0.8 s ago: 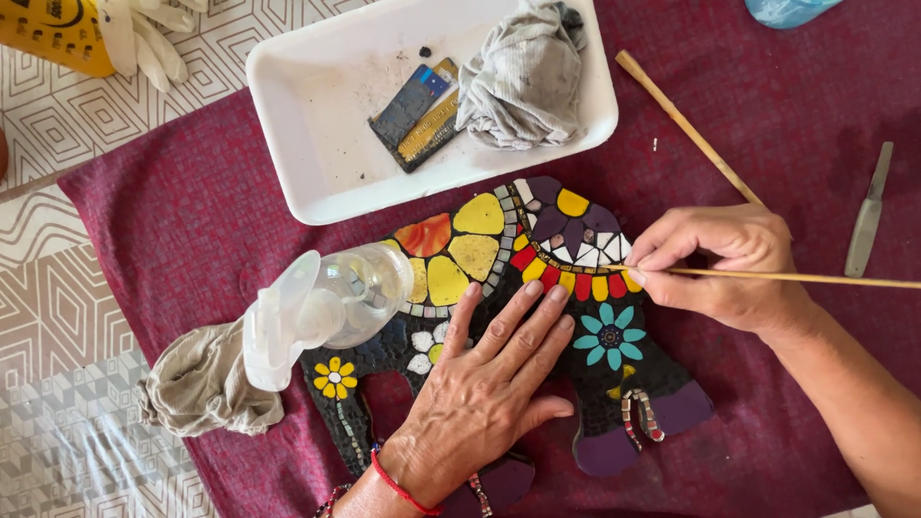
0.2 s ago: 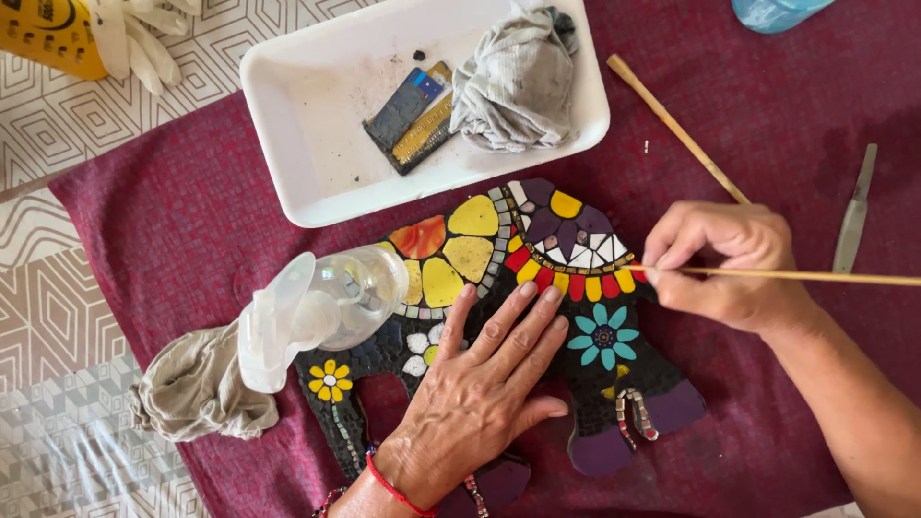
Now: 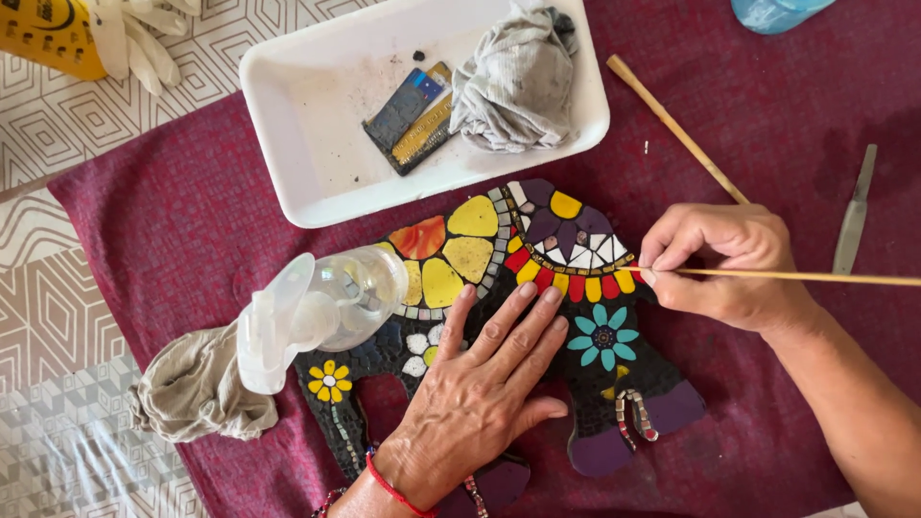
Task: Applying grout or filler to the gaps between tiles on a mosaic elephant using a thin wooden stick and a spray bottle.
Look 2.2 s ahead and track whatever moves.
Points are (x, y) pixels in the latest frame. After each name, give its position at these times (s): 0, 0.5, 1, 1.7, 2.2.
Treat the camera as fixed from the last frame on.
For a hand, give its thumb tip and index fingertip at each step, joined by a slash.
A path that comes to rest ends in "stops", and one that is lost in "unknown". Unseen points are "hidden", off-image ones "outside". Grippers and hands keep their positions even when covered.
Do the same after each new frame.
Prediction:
thin wooden skewer: (777, 275) (793, 267) (800, 286) (775, 152) (757, 149)
right hand: (647, 273)/(672, 279) (673, 275)/(700, 275) (666, 288)/(701, 293) (667, 241)/(690, 229) (667, 224)/(704, 191)

